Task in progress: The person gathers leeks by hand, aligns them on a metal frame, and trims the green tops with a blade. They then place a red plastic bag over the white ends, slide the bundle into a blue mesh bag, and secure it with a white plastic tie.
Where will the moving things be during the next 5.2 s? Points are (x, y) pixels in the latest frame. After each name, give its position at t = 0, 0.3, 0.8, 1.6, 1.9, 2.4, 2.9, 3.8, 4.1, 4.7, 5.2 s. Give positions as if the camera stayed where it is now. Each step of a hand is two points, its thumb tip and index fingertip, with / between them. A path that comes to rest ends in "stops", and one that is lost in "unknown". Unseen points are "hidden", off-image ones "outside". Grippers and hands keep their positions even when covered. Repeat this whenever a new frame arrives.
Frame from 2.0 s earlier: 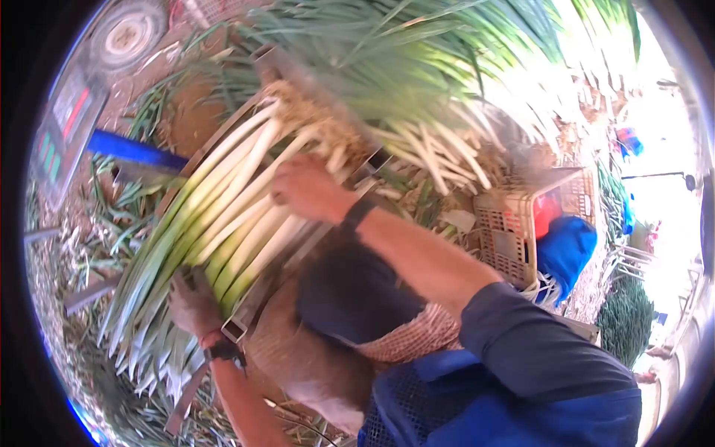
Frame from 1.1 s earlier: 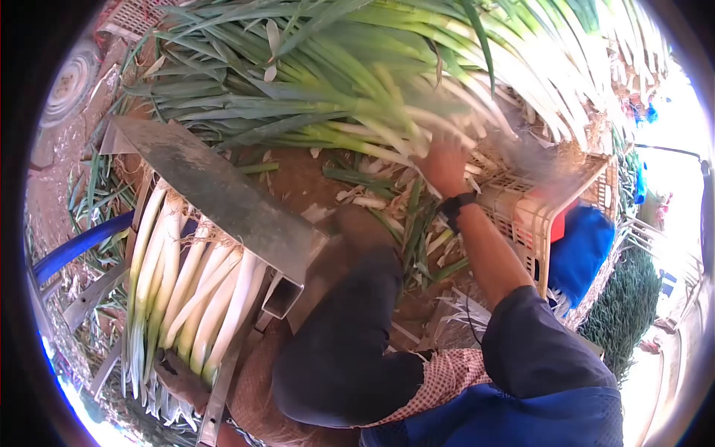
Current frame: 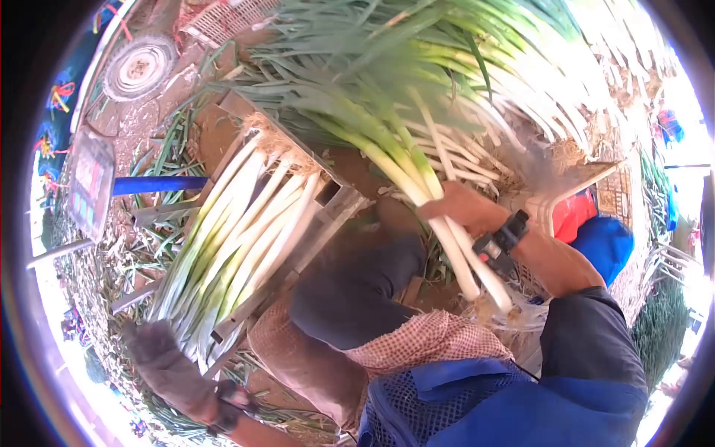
small bunch of leeks: (411, 177) (399, 209) (445, 243) (131, 319) (207, 256) (243, 226) (253, 232) (253, 232) hidden hidden hidden
small bunch of leeks: hidden hidden hidden hidden hidden hidden (352, 138) (376, 166) (368, 158) (416, 234) (473, 251)
left hand: (147, 340)/(140, 317) (402, 228)/(420, 226) (439, 223)/(456, 219) (121, 412)/(98, 367) (195, 326)/(204, 318) (209, 259)/(199, 253) (206, 258)/(199, 253) (205, 259)/(201, 253) (170, 270)/(171, 257) (438, 244)/(448, 244) (373, 189)/(407, 163)
right hand: (421, 215)/(427, 216) (436, 266)/(426, 270) (479, 356)/(473, 322) (199, 282)/(165, 260) (251, 194)/(246, 188) (261, 205)/(263, 199) (350, 234)/(353, 233) (428, 195)/(435, 183) (423, 206)/(420, 198) (467, 312)/(460, 308) (529, 409)/(513, 385)

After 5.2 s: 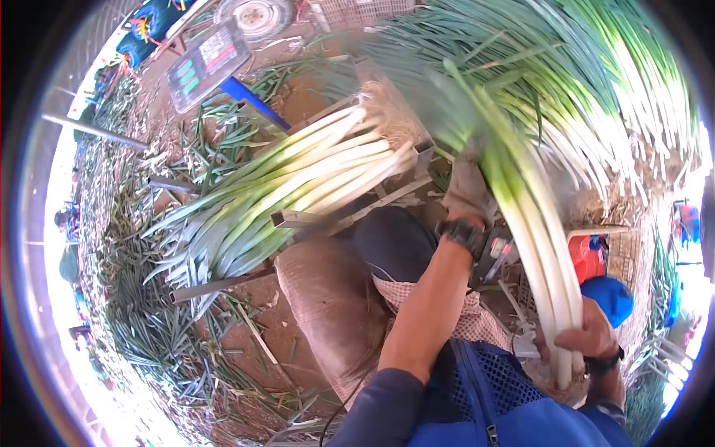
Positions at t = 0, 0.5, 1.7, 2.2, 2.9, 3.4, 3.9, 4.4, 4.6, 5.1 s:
small bunch of leeks: (520, 201) (229, 132) (301, 159) (302, 167) (303, 159) (303, 163) (300, 164) (293, 165) (294, 167) (305, 165)
left hand: (478, 129)/(495, 127) (107, 199)/(116, 161) (274, 158)/(261, 152) (273, 155)/(266, 172) (257, 169)/(254, 170) stops
right hand: (557, 333)/(541, 314) (369, 128)/(371, 114) (350, 128)/(349, 123) (348, 131)/(352, 127) (344, 134)/(348, 131) (354, 155)/(349, 147) (359, 158)/(354, 147) (351, 141)/(346, 137) (358, 145)/(353, 141) (359, 153)/(357, 146)

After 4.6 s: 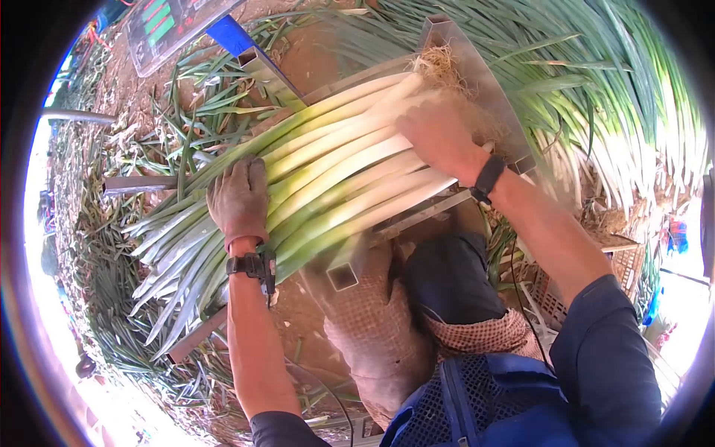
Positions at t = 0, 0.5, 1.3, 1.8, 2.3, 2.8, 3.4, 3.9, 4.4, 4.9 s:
small bunch of leeks: (315, 156) (335, 153) hidden hidden hidden hidden hidden hidden hidden hidden
small bunch of leeks: hidden hidden (470, 131) (496, 134) (552, 213) (561, 247) (688, 269) (229, 253) (296, 209) (287, 213)
left hand: (258, 164)/(250, 160) (261, 163)/(252, 160) (248, 164)/(241, 160) (225, 153)/(223, 143) (549, 256)/(547, 249) (571, 256)/(564, 258) unknown
right hand: (418, 137)/(410, 130) (415, 146)/(413, 137) (520, 177)/(523, 172) (533, 189)/(530, 193) (574, 267)/(560, 275) (581, 318)/(568, 320) (625, 394)/(639, 367) (542, 217)/(498, 168) (430, 168)/(419, 149) (405, 139)/(397, 126)

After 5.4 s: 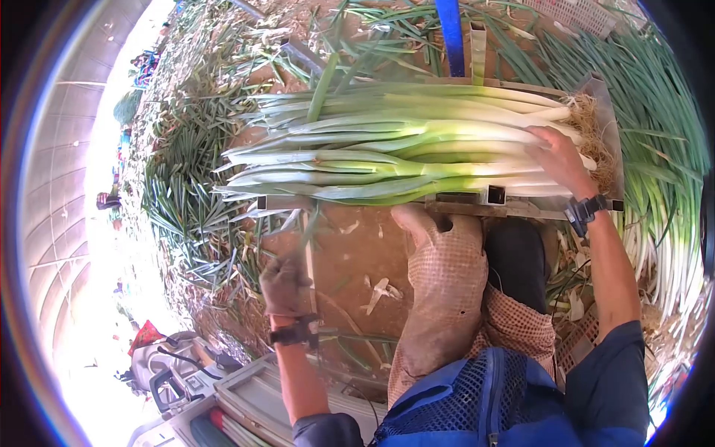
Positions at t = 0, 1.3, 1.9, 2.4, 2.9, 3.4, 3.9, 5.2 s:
small bunch of leeks: (425, 151) (428, 155) (447, 148) (478, 141) (489, 150) (491, 145) (480, 142) hidden
left hand: (293, 255)/(297, 252) (322, 163)/(300, 164) (182, 192)/(175, 192) (425, 143)/(413, 122) (459, 161)/(445, 135) (463, 154)/(454, 126) (453, 140)/(442, 127) (376, 265)/(375, 259)
right hand: (529, 148)/(530, 132) (528, 151)/(531, 136) (537, 145)/(539, 128) (535, 156)/(533, 144) (546, 162)/(543, 152) (537, 179)/(539, 169) (556, 167)/(557, 162) (568, 236)/(563, 233)

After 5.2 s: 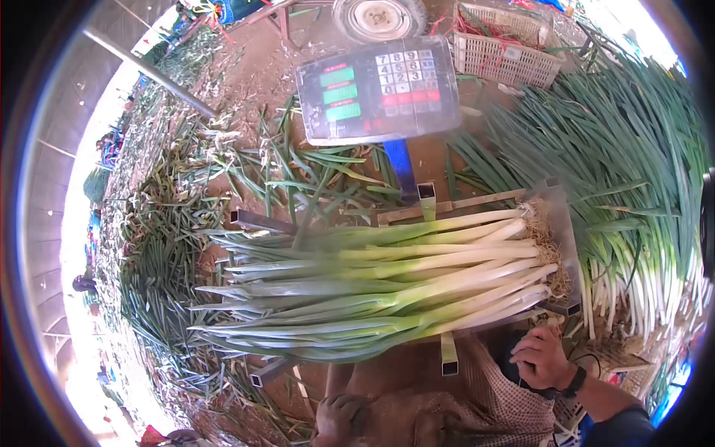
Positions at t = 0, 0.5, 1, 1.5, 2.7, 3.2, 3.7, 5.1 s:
left hand: (366, 411)/(364, 406) (373, 418)/(366, 421) (373, 428)/(371, 427) (288, 249)/(279, 251) (201, 373)/(203, 375) outside (230, 445)/(229, 436) (187, 381)/(192, 376)
right hand: (524, 364)/(519, 364) (517, 413)/(516, 411) (458, 298)/(463, 291) (378, 274)/(392, 255) (386, 272)/(396, 256) (319, 399)/(325, 399) (279, 372)/(287, 374) (156, 368)/(158, 357)

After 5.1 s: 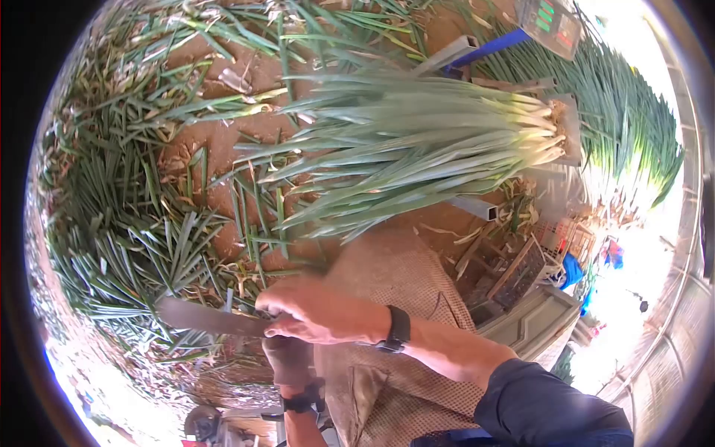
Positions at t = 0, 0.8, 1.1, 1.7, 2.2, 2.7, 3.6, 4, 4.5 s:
long-bladed knife: (218, 321) (483, 121) (468, 117) (442, 124) (421, 90) (421, 104) (449, 137) (437, 130) (437, 135)
left hand: (286, 324)/(286, 310) (395, 101)/(395, 111) (370, 50)/(367, 61) (385, 96)/(386, 100) (385, 108)/(387, 113) (363, 158)/(365, 158) (346, 179)/(354, 175) (350, 187)/(355, 184) (356, 180)/(361, 174)
right hand: (281, 334)/(274, 306) (535, 217)/(539, 180) (520, 205)/(519, 166) (503, 185)/(495, 149) (459, 139)/(451, 106) (459, 149)/(449, 120) (510, 176)/(495, 156) (483, 176)/(472, 153) (478, 184)/(468, 161)

